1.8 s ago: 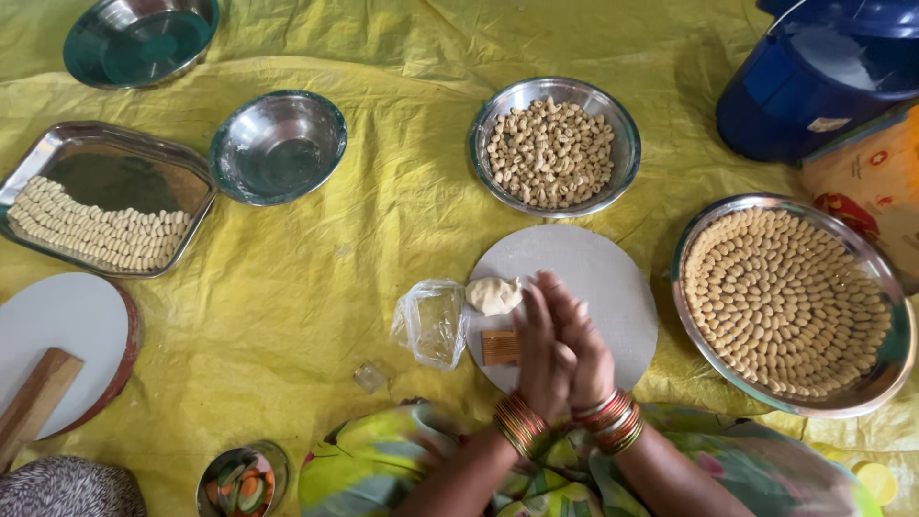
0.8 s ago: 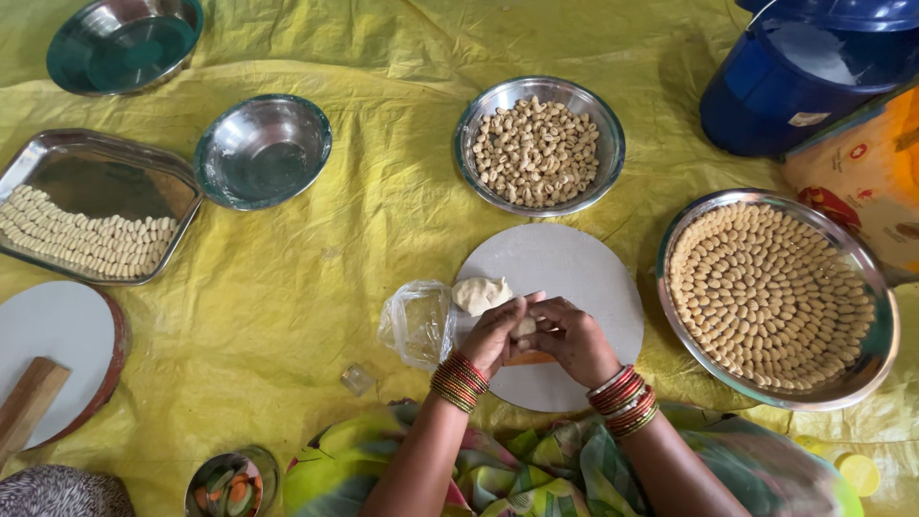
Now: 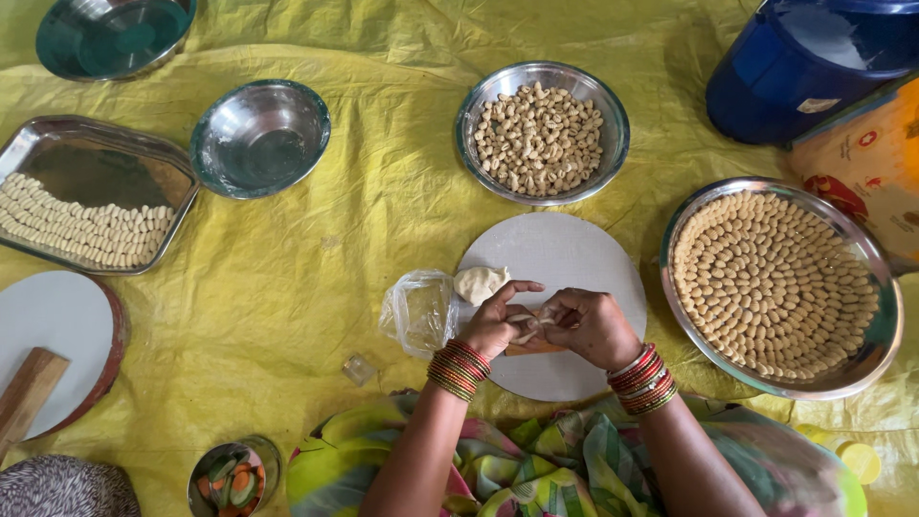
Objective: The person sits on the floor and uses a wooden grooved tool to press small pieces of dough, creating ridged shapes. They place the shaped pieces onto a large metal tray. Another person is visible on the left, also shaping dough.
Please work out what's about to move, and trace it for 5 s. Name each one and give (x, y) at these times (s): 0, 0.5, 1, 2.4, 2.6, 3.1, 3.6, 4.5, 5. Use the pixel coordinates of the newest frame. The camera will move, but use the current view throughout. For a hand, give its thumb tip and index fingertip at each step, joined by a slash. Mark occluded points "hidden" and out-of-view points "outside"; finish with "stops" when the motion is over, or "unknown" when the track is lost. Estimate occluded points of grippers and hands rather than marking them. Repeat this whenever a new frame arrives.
palm-sized dough portion: (523, 329) (496, 316) hidden hidden hidden hidden hidden hidden hidden
small dough piece: hidden hidden (563, 289) (577, 289) (578, 278) (570, 285) (566, 295) (560, 311) (568, 310)
left hand: (533, 327)/(542, 291) (495, 307)/(491, 272) (491, 273)/(498, 295) (484, 327)/(479, 304) (486, 339)/(478, 306) (511, 323)/(489, 301) (507, 314)/(491, 299) stops
right hand: (546, 333)/(545, 313) (575, 289)/(574, 281) (576, 278)/(567, 282) (573, 288)/(569, 272) (586, 275)/(576, 280) (577, 289)/(570, 286) (544, 315)/(546, 310) (564, 309)/(565, 306) (580, 309)/(578, 303)

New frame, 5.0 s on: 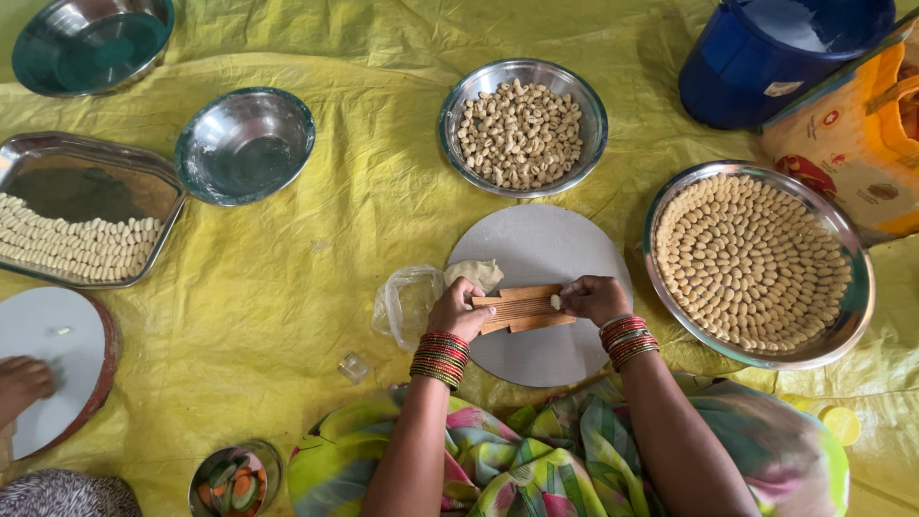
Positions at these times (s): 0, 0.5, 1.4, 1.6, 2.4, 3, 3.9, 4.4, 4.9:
small dough piece: (556, 302) (570, 301) (584, 248) stops
left hand: (494, 310)/(477, 297) (481, 322)/(461, 308) (514, 297)/(509, 287) (501, 284)/(501, 273) (516, 293)/(522, 279) (527, 299)/(527, 275) (504, 290)/(517, 309) (534, 302)/(530, 296) (475, 334)/(460, 301)
right hand: (568, 301)/(565, 295) (576, 295)/(571, 296) (545, 292)/(539, 275) (516, 322)/(509, 299) (524, 316)/(517, 303) (541, 304)/(536, 293) (570, 263)/(569, 263) (568, 261)/(564, 263) (565, 261)/(556, 270)

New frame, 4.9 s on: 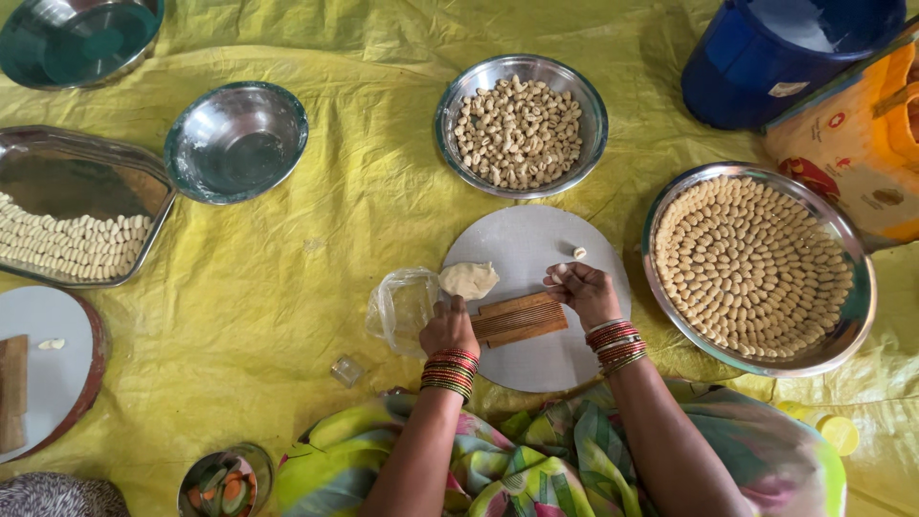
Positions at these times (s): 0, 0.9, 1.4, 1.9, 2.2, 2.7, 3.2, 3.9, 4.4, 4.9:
small dough piece: (556, 276) hidden hidden hidden (551, 275) (555, 271) (559, 266) (534, 296) (547, 276) (539, 287)
left hand: (469, 338)/(454, 304) (484, 315)/(470, 308) (507, 310)/(504, 313) (509, 311)/(510, 316) (494, 298)/(494, 299) (470, 286)/(481, 301) (466, 323)/(445, 309) (458, 322)/(454, 304) (493, 314)/(472, 295) (489, 297)/(486, 293)
right hand: (562, 265)/(552, 274) (535, 291)/(530, 284) (515, 316)/(510, 300) (524, 321)/(523, 304) (554, 277)/(556, 263) (560, 270)/(551, 267) (559, 270)/(552, 274) (537, 284)/(532, 300) (551, 281)/(546, 283) (529, 304)/(524, 299)

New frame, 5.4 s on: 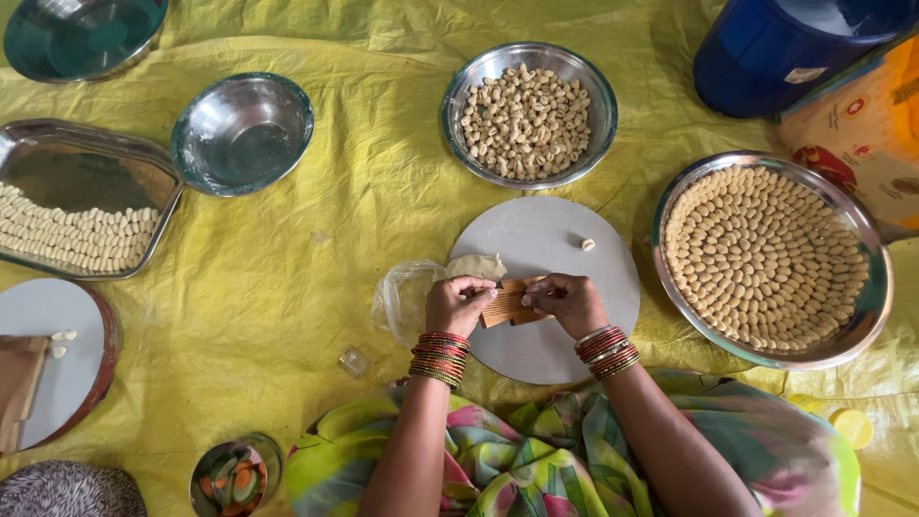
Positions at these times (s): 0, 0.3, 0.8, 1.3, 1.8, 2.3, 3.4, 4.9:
small dough piece: (536, 291) (531, 299) (540, 296) (549, 294) (561, 293) hidden (607, 256) (607, 256)
left hand: (493, 293)/(491, 285) (491, 294)/(491, 286) (491, 294)/(489, 286) (489, 296)/(485, 288) (476, 312)/(463, 310) (512, 287)/(494, 310) (500, 272)/(519, 271) (526, 311)/(527, 284)
right hand: (533, 300)/(533, 295) (536, 299)/(537, 294) (547, 297)/(546, 292) (562, 294)/(562, 289) (570, 288)/(563, 290) (562, 291)/(570, 280) (518, 321)/(505, 291) (556, 275)/(557, 263)

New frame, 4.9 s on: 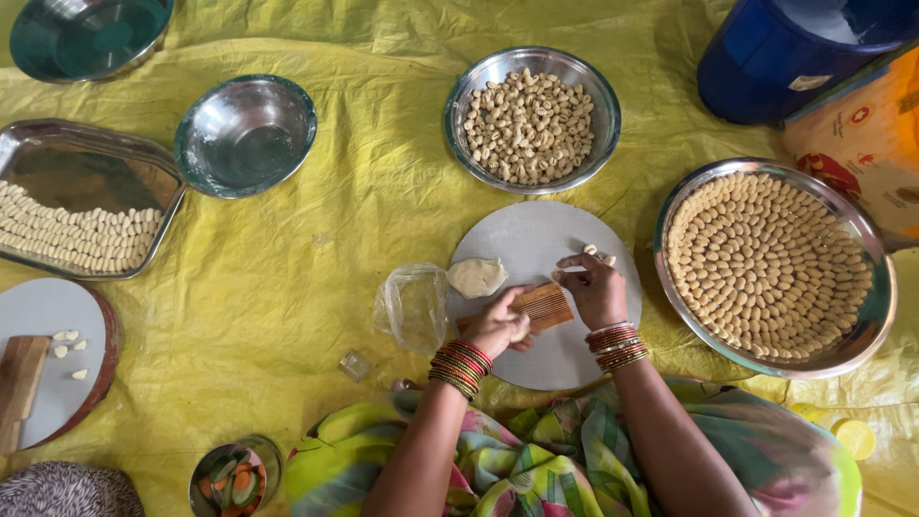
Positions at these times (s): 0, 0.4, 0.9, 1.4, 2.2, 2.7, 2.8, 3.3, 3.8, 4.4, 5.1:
palm-sized dough portion: (520, 326) (510, 318) (497, 308) hidden hidden (470, 303) (469, 300) (471, 302) hidden hidden hidden
small dough piece: (557, 274) (558, 274) (558, 273) (557, 273) hidden hidden hidden (541, 290) (537, 295) (532, 301) (515, 304)
left hand: (529, 313)/(529, 286) (503, 274)/(497, 306) (523, 316)/(521, 303) (474, 331)/(459, 300) (482, 347)/(460, 300) (502, 307)/(481, 286) (501, 302)/(482, 289) (499, 299)/(481, 306) (500, 300)/(481, 307) (484, 315)/(466, 315) (513, 303)/(509, 312)
right hand: (559, 277)/(560, 265) (563, 272)/(556, 270) (564, 271)/(557, 267) (562, 273)/(556, 277) (562, 283)/(559, 270) (552, 286)/(549, 279) (552, 287)/(548, 281) (548, 285)/(540, 287) (527, 303)/(525, 298) (533, 303)/(530, 295) (521, 315)/(520, 302)

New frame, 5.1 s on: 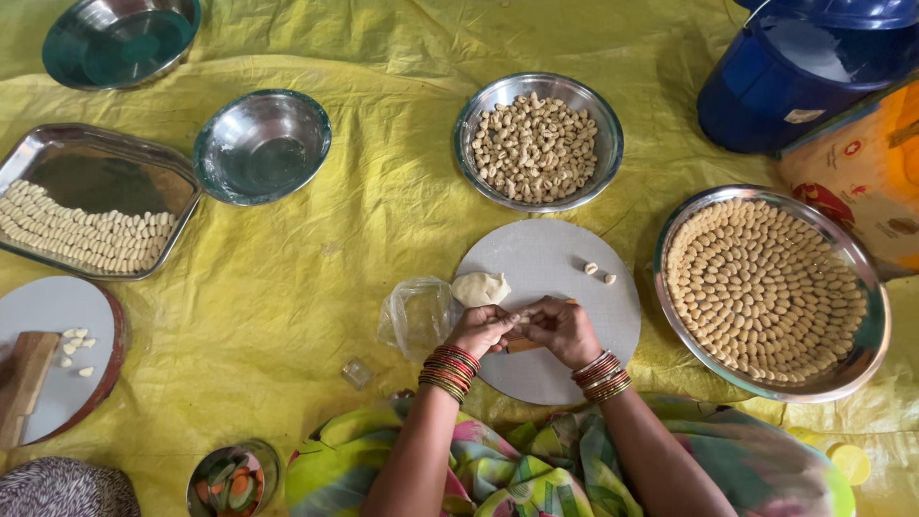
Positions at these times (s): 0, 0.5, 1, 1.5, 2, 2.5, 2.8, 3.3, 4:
small dough piece: (518, 319) (540, 319) (561, 319) (581, 319) (596, 309) (585, 304) (579, 301) (570, 296) hidden
left hand: (516, 318)/(512, 326) (500, 319)/(500, 326) (484, 340)/(492, 351) (516, 325)/(517, 343) (510, 335)/(502, 338) (523, 337)/(500, 333) (502, 362)/(477, 328) (506, 351)/(476, 323) (491, 320)/(481, 336)
right hand: (524, 330)/(524, 317) (561, 311)/(563, 297) (597, 316)/(602, 314) (585, 309)/(579, 312) (598, 307)/(599, 301) (568, 307)/(567, 301) (572, 310)/(567, 305) (573, 293)/(568, 295) (536, 323)/(532, 319)

